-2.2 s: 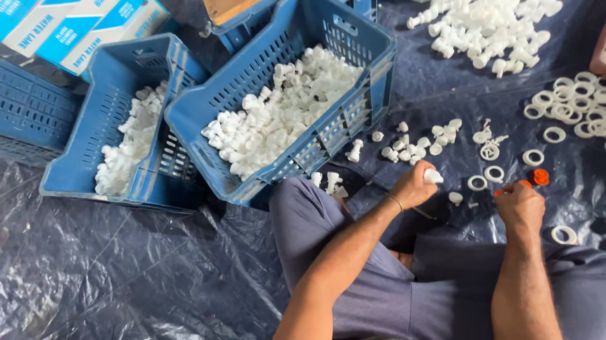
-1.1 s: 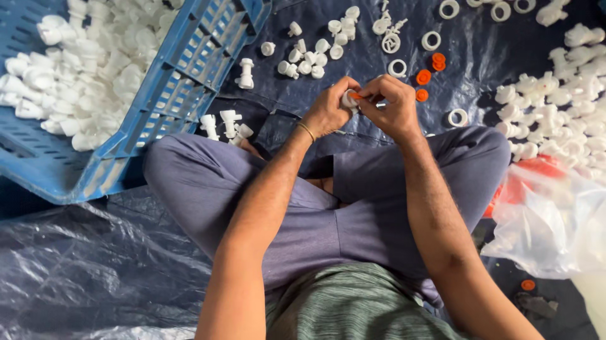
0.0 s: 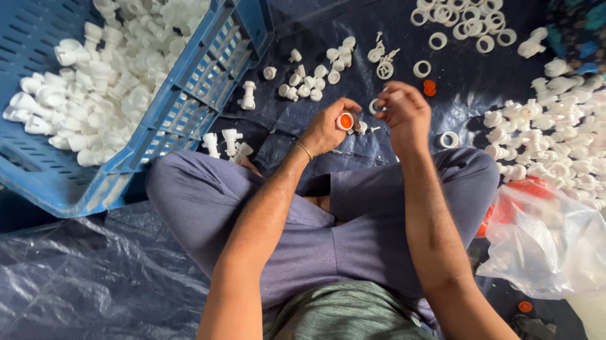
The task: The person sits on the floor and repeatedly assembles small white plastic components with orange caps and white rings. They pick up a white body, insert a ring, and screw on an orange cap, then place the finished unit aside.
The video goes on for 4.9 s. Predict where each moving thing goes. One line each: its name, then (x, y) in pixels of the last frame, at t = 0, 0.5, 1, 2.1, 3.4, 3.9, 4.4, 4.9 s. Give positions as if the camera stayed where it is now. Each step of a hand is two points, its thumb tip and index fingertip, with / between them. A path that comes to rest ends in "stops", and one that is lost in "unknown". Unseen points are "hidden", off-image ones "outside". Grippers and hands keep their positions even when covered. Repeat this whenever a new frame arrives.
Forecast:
white plastic tap body: (345, 122) (336, 113) hidden (344, 104) (348, 108) (349, 101) (351, 108) (359, 117)
orange cap: (346, 121) (336, 112) hidden (346, 102) hidden hidden hidden hidden
small white plunger: (361, 127) (361, 127) (358, 127) (395, 86) (356, 106) (356, 97) (362, 106) (362, 108)
white plastic ring: (376, 106) (376, 106) (376, 106) (376, 106) (376, 106) (375, 107) (361, 106) (364, 116)
left hand: (347, 123)/(356, 109) (350, 117)/(349, 112) (351, 136)/(355, 124) (356, 110)/(350, 96) (360, 114)/(359, 101) (359, 109)/(357, 89) (354, 116)/(353, 94) (355, 124)/(360, 100)
right hand: (398, 93)/(390, 87) (481, 91)/(441, 76) (477, 92)/(435, 81) (402, 89)/(400, 87) (428, 78)/(408, 84) (372, 117)/(379, 109) (362, 115)/(365, 98) (369, 105)/(365, 122)

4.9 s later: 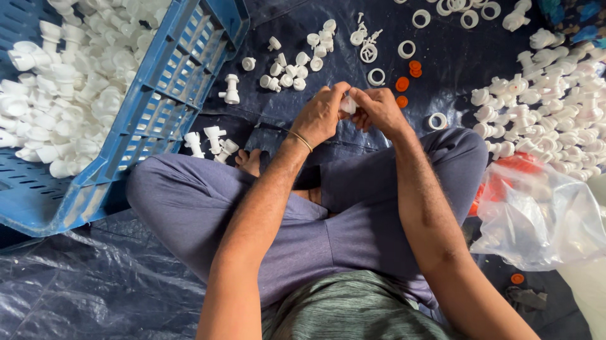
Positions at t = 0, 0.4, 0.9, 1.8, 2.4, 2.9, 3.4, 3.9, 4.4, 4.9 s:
white plastic tap body: (231, 89) (231, 89) (231, 89) (231, 89) (231, 89) (231, 89) (275, 95) (327, 103) (331, 105) (329, 94)
orange cap: (401, 84) (401, 84) (401, 84) (401, 84) (401, 84) (401, 84) (399, 82) (372, 81) (336, 101) (329, 92)
left hand: (342, 111)/(345, 86) (340, 113)/(343, 81) (341, 107)/(334, 71) (343, 112)/(343, 74) (348, 106)/(327, 71) (316, 101)/(305, 69) (277, 100)/(270, 87) (341, 109)/(325, 95) (342, 111)/(337, 96) (334, 101)/(332, 85)
right hand: (354, 90)/(352, 108) (356, 85)/(354, 99) (362, 89)/(350, 105) (349, 86)/(344, 99) (343, 90)/(343, 98) (377, 76)/(370, 88) (389, 80)/(404, 64) (373, 80)/(376, 71) (337, 106)/(337, 97) (347, 100)/(345, 88)

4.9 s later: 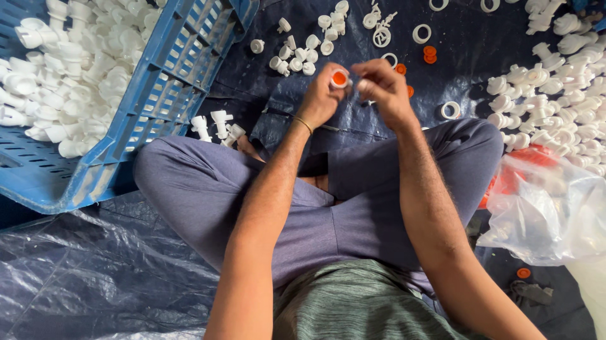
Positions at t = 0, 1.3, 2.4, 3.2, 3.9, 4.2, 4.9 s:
white plastic tap body: (339, 79) (281, 42) (352, 92) (354, 86) (358, 93) (358, 93) (363, 104)
orange cap: (339, 77) (289, 38) hidden hidden hidden hidden hidden
small white plunger: hidden (333, 74) (357, 90) (354, 85) (358, 91) hidden hidden
white plastic ring: (421, 34) (421, 34) (421, 34) (365, 85) (365, 90) (362, 93) hidden
left hand: (344, 87)/(342, 70) (305, 24)/(302, 27) (361, 100)/(362, 85) (356, 97)/(349, 80) (355, 102)/(356, 85) (356, 101)/(357, 77) (364, 113)/(365, 83)
right hand: (357, 86)/(355, 73) (335, 75)/(333, 68) (369, 85)/(368, 84) (361, 91)/(369, 76) (360, 100)/(364, 84) (360, 105)/(362, 82) (367, 88)/(366, 99)

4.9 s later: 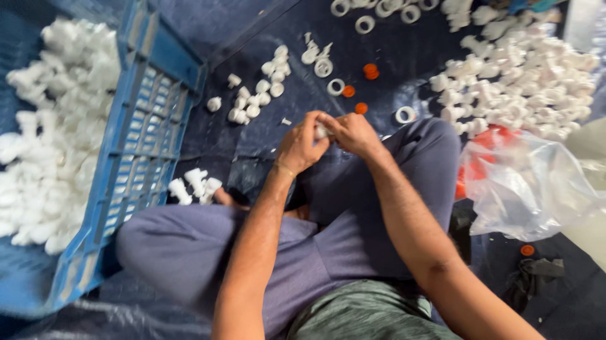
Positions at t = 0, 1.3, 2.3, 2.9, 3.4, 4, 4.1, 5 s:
white plastic tap body: (321, 131) (311, 130) (312, 132) (314, 118) hidden hidden hidden hidden
white plastic tap body: (197, 181) (197, 181) (197, 181) (197, 181) (231, 168) (269, 152) (285, 153) (299, 145)
orange cap: (348, 92) (348, 92) (348, 92) (348, 92) (348, 92) (348, 92) (348, 91) (310, 139)
white plastic tap body: (179, 191) (179, 191) (179, 191) (179, 191) (199, 176) (223, 159) stops
left hand: (327, 137)/(321, 111) (301, 104)/(296, 93) (306, 106)/(310, 104) (276, 119)/(263, 113) (212, 168)/(162, 163) (274, 164)/(264, 140) (286, 164)/(280, 146) (312, 150)/(302, 134)
right hand: (325, 115)/(328, 123) (314, 135)/(315, 120) (309, 127)/(315, 124) (336, 103)/(337, 106) (377, 86)/(381, 87) (363, 89)/(365, 85) (353, 89)/(356, 81) (318, 141)/(318, 127)

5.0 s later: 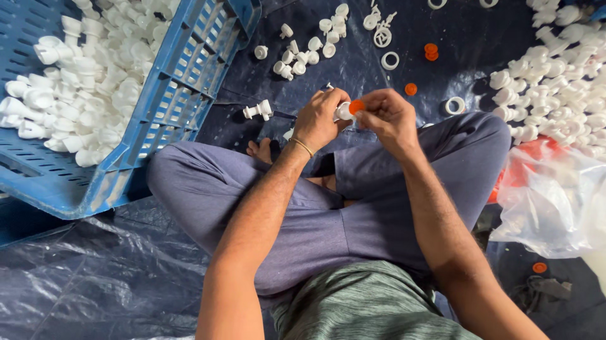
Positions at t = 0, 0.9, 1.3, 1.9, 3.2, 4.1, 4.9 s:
white plastic tap body: (344, 111) (343, 118) (345, 112) (291, 71) (297, 71) (318, 84) (332, 109)
orange cap: (356, 108) (347, 116) (346, 111) (287, 70) (295, 73) (316, 83) (317, 108)
small white plunger: hidden hidden hidden hidden hidden (331, 75) (325, 106)
left hand: (350, 121)/(345, 102) (345, 127)/(349, 110) (352, 125)/(348, 103) (309, 72)/(294, 64) (305, 70)/(306, 74) (331, 79)/(326, 73) (319, 107)/(320, 103)
right hand: (360, 112)/(363, 99) (349, 123)/(354, 116) (355, 116)/(351, 111) (395, 84)/(399, 71) (375, 59)/(373, 52) (334, 81)/(338, 72) (327, 113)/(328, 107)

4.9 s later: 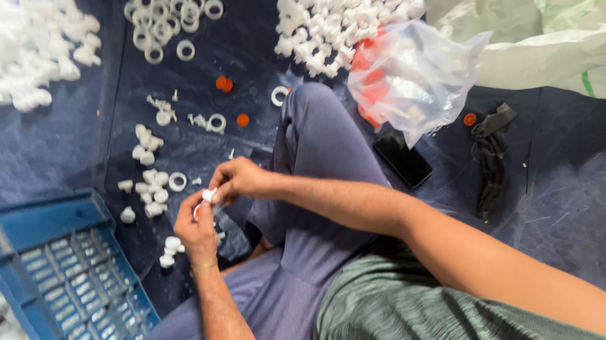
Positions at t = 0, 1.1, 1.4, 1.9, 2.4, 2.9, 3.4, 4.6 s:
white plastic tap body: (201, 208) (191, 209) (200, 201) (215, 196) (222, 192) (222, 189) (104, 249) (212, 180)
small white plunger: (208, 195) (202, 200) (207, 189) (220, 190) (227, 185) (224, 183) (99, 252) (212, 172)
white plastic ring: (177, 181) (177, 181) (177, 181) (177, 181) (177, 181) (177, 181) (177, 181) (218, 175)
left hand: (204, 202)/(204, 196) (197, 205)/(197, 201) (206, 199)/(205, 191) (230, 189)/(213, 178) (240, 190)/(219, 177) (237, 184)/(219, 176) (103, 245)/(95, 245) (220, 174)/(204, 167)
right hand: (214, 198)/(212, 192) (209, 202)/(207, 194) (214, 189)/(213, 185) (227, 186)/(226, 182) (238, 176)/(234, 172) (232, 175)/(229, 173) (234, 156)/(230, 152) (238, 149)/(227, 147)

